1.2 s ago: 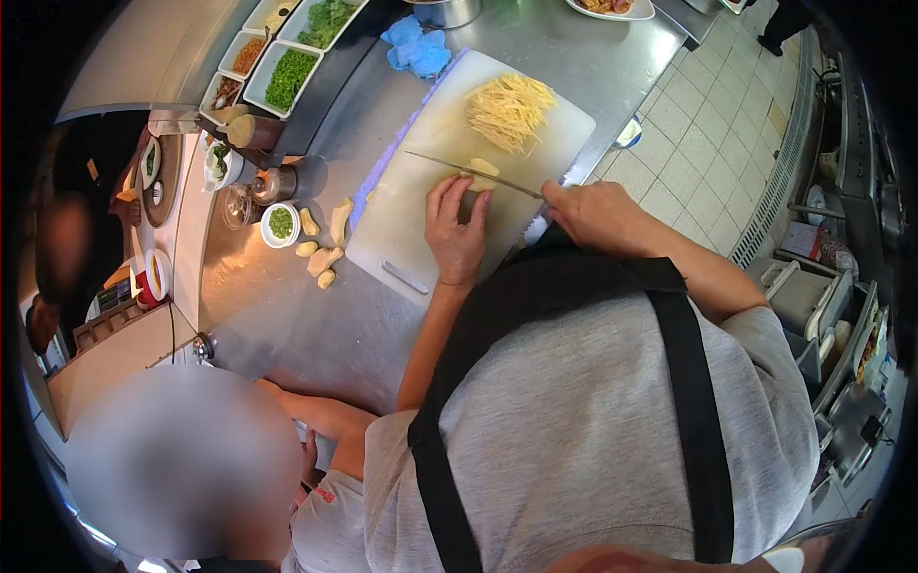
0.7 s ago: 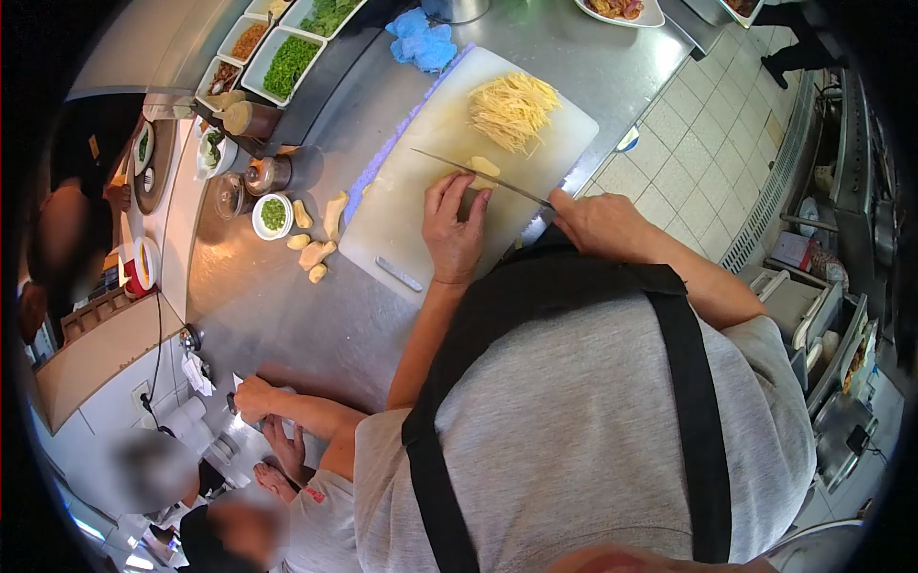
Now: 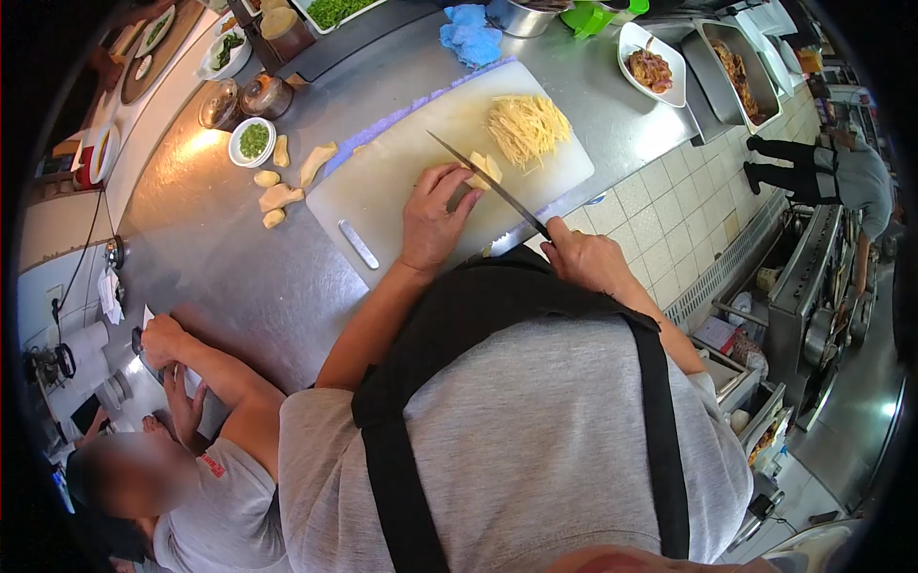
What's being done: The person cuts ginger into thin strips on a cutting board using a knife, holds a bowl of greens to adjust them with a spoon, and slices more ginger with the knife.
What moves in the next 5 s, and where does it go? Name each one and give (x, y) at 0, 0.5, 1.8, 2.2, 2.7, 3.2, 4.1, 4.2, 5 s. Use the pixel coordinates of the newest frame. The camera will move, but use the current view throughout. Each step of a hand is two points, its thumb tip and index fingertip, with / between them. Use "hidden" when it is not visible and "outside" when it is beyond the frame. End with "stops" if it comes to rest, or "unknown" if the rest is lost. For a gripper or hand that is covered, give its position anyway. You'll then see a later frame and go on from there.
long kitchen knife: (502, 192) (492, 185) (577, 137) (588, 144) (599, 153) (580, 141) (600, 160) stops
peeled ginger piece: (476, 180) (474, 180) (575, 132) stops
left hand: (478, 194)/(468, 173) (475, 193)/(462, 166) (558, 146)/(551, 123) (573, 147)/(570, 127) stops
right hand: (546, 247)/(560, 236) (523, 227)/(535, 220) (601, 183)/(610, 174) (609, 193)/(617, 188) (623, 205)/(632, 199) (602, 188)/(609, 182) (626, 216)/(635, 209) stops

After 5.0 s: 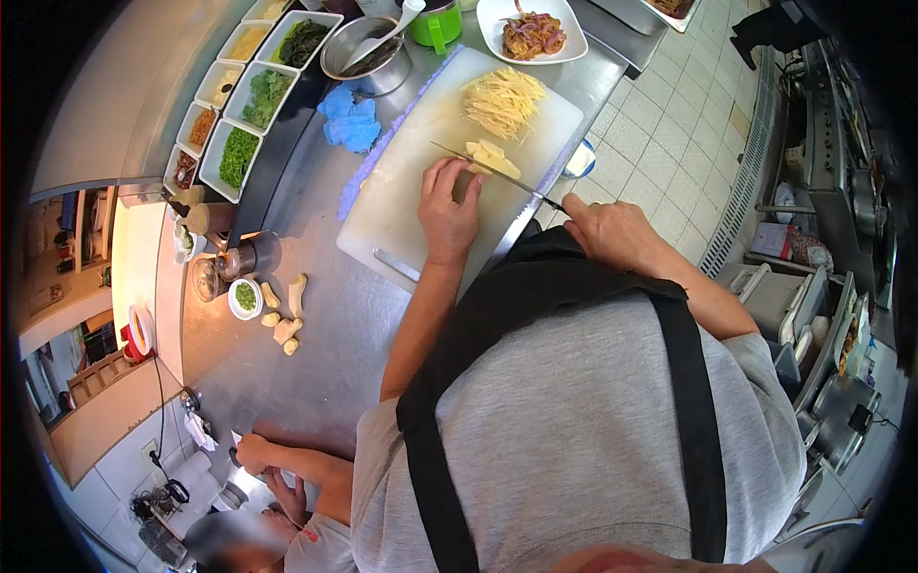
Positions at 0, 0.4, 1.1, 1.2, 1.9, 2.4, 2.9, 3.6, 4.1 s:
right hand: (568, 225)/(577, 212) (545, 211)/(551, 202) (559, 221)/(566, 207) (544, 211)/(551, 202) (558, 221)/(566, 206) (550, 214)/(557, 198) (558, 221)/(565, 205) stops

